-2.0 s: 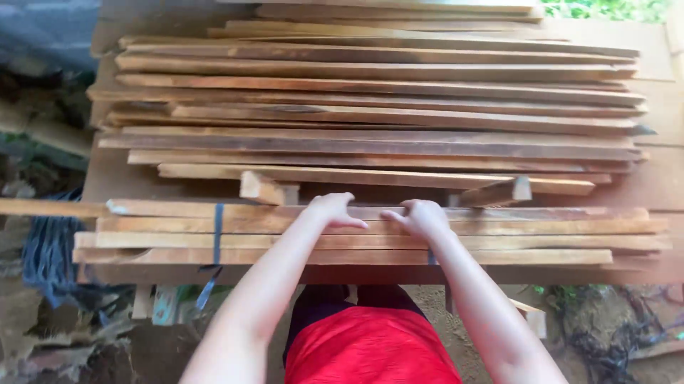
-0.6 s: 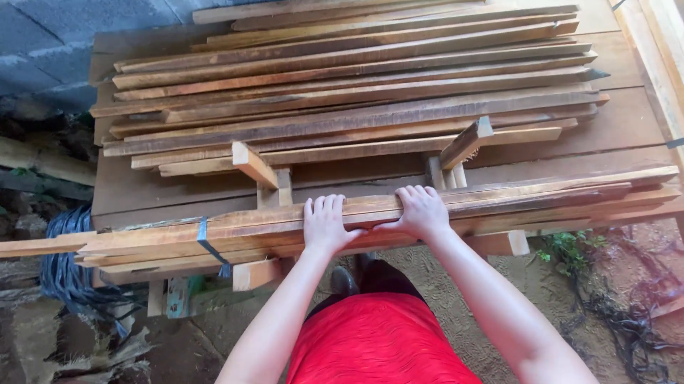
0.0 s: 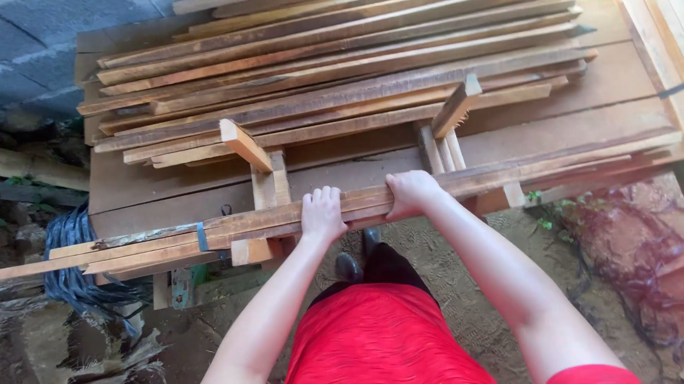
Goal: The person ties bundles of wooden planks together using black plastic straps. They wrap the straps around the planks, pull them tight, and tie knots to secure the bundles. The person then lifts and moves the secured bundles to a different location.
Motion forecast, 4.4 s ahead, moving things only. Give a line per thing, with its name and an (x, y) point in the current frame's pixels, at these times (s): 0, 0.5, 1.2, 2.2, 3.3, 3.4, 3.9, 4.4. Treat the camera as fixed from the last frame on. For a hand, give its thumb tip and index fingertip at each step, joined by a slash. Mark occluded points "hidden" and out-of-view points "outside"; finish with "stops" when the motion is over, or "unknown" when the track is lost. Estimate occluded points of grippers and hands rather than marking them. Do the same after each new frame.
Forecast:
strapped bundle of wooden planks: (326, 217) (337, 214) (322, 228) (321, 223) (326, 232) (322, 228) (337, 225) (329, 236)
left hand: (347, 225)/(335, 199) (361, 208)/(337, 198) (464, 192)/(453, 206) (406, 238)/(398, 189) (372, 239)/(367, 207) (383, 235)/(370, 203) (213, 221)/(176, 216) (175, 266)/(192, 262)
right hand: (388, 222)/(397, 190) (410, 225)/(413, 218) (456, 206)/(437, 208) (411, 241)/(413, 238) (377, 232)/(384, 205) (374, 220)/(380, 203) (269, 238)/(274, 221) (203, 255)/(218, 235)

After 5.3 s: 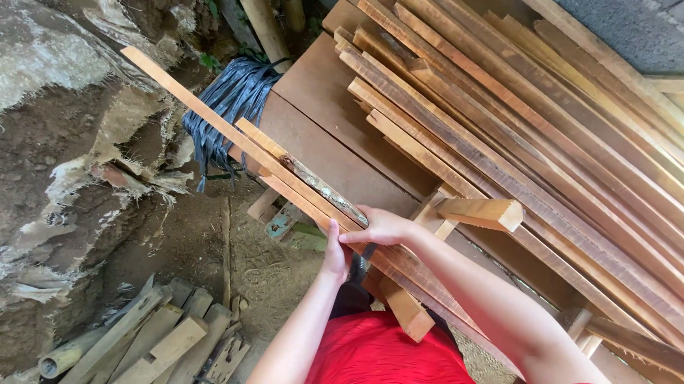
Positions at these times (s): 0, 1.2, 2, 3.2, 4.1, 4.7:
strapped bundle of wooden planks: (465, 320) (465, 320) (489, 316) (485, 316) (519, 339) (501, 325)
left hand: (330, 221)/(352, 214) (467, 330)/(444, 312) (475, 309)/(458, 303) (589, 376)/(565, 340) (576, 379)/(565, 334) (468, 348)/(497, 331)
right hand: (343, 239)/(351, 211) (478, 297)/(479, 312) (497, 294)/(497, 308) outside/(517, 368) outside/(522, 379) (499, 294)/(501, 311)

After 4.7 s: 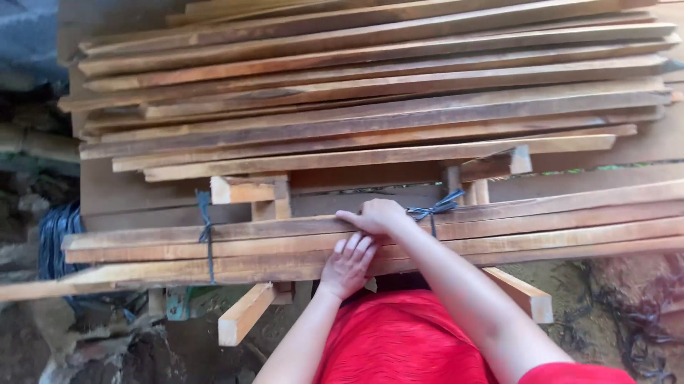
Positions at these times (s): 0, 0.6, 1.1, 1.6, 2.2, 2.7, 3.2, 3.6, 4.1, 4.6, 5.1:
strapped bundle of wooden planks: (337, 245) (326, 240) (298, 246) (280, 255) (265, 260) (322, 238) (339, 239) (348, 231) stops
left hand: (367, 270)/(372, 240) (371, 268)/(369, 246) (216, 282)/(220, 273) (163, 267)/(185, 267) (174, 271)/(196, 260) (250, 294)/(260, 290) (307, 269)/(324, 263) (300, 255)/(322, 253) stops
right hand: (338, 216)/(368, 220) (328, 223)/(357, 218) (229, 236)/(226, 218) (183, 242)/(216, 217) (165, 245)/(191, 214) (300, 223)/(295, 194) (418, 215)/(418, 193) (416, 219)/(417, 193) (437, 218)/(432, 190) (406, 221)/(411, 198) (438, 218)/(435, 192)

